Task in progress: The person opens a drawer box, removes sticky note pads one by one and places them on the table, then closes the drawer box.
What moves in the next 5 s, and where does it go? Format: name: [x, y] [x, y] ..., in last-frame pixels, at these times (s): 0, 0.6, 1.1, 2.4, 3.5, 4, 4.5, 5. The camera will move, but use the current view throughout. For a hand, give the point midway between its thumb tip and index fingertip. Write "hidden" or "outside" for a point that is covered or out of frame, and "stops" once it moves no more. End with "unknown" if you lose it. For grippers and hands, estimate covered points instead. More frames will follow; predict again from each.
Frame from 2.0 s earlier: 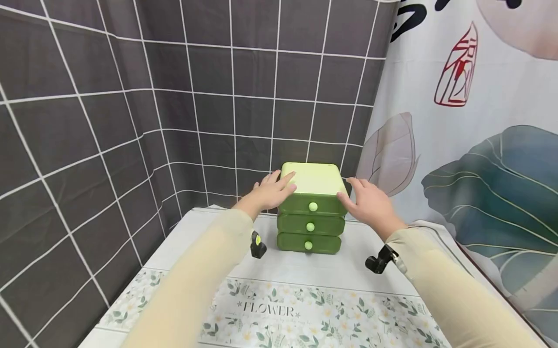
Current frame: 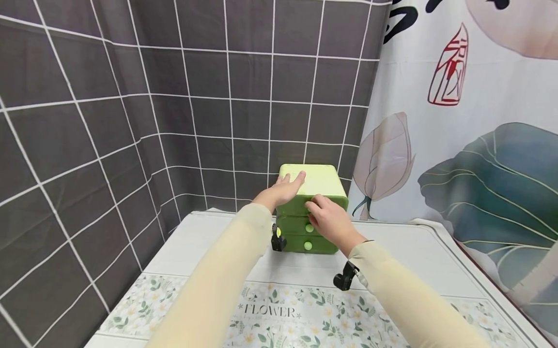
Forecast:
green drawer with round knob: [310, 205] [311, 206] [311, 205] [312, 211] [313, 216] [313, 217] stops
right hand: [312, 211] [313, 211] [314, 213] [315, 221] [315, 226] [316, 229] [316, 230] [317, 234]

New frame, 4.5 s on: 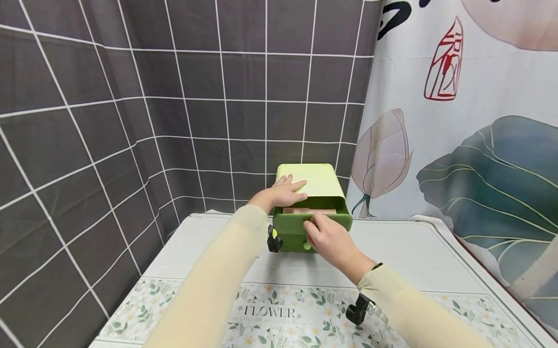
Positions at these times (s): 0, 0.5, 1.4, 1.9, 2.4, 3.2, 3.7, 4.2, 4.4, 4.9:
right hand: [314, 230] [314, 234] [311, 235] [316, 203] [313, 209] [308, 217] [308, 219] [311, 219] stops

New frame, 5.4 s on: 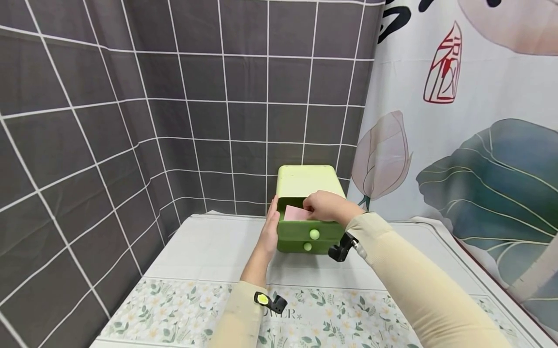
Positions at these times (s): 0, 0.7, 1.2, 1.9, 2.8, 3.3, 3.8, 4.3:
pink sticky note pad: [297, 214] [312, 201] [344, 185] [368, 198] [372, 235] [365, 252] stops
right hand: [312, 218] [328, 202] [357, 188] [384, 193] [388, 225] [380, 242] stops

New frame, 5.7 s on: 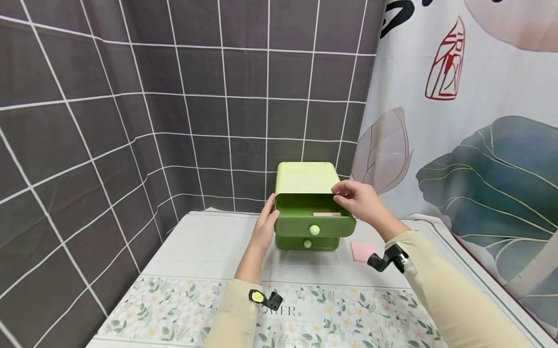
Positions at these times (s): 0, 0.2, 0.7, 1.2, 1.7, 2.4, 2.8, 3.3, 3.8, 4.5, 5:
right hand: [338, 195] [330, 204] [322, 212] [324, 212] [328, 213] [326, 216] [323, 214] [320, 214] [325, 212] [330, 205] [335, 203]

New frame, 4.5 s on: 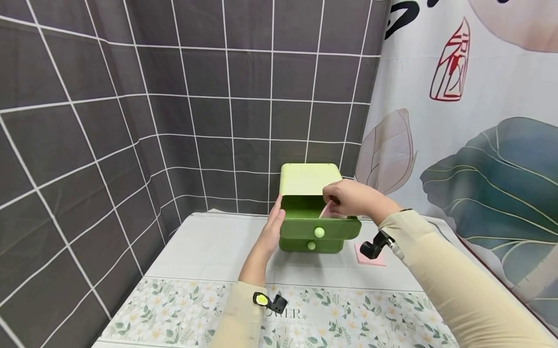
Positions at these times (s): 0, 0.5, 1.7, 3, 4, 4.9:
pink sticky note pad: [330, 211] [334, 210] [349, 192] [386, 230] [379, 249] [380, 251]
right hand: [335, 207] [340, 205] [365, 187] [403, 232] [398, 251] [400, 257]

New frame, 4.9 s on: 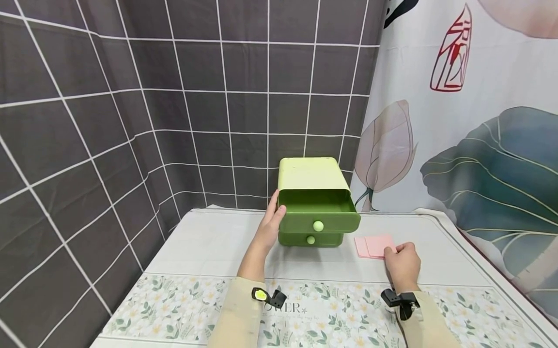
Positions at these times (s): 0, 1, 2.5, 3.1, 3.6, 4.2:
green drawer with round knob: [317, 217] [317, 217] [317, 216] [316, 215] [315, 208] [315, 204]
right hand: [399, 251] [399, 250] [347, 198] stops

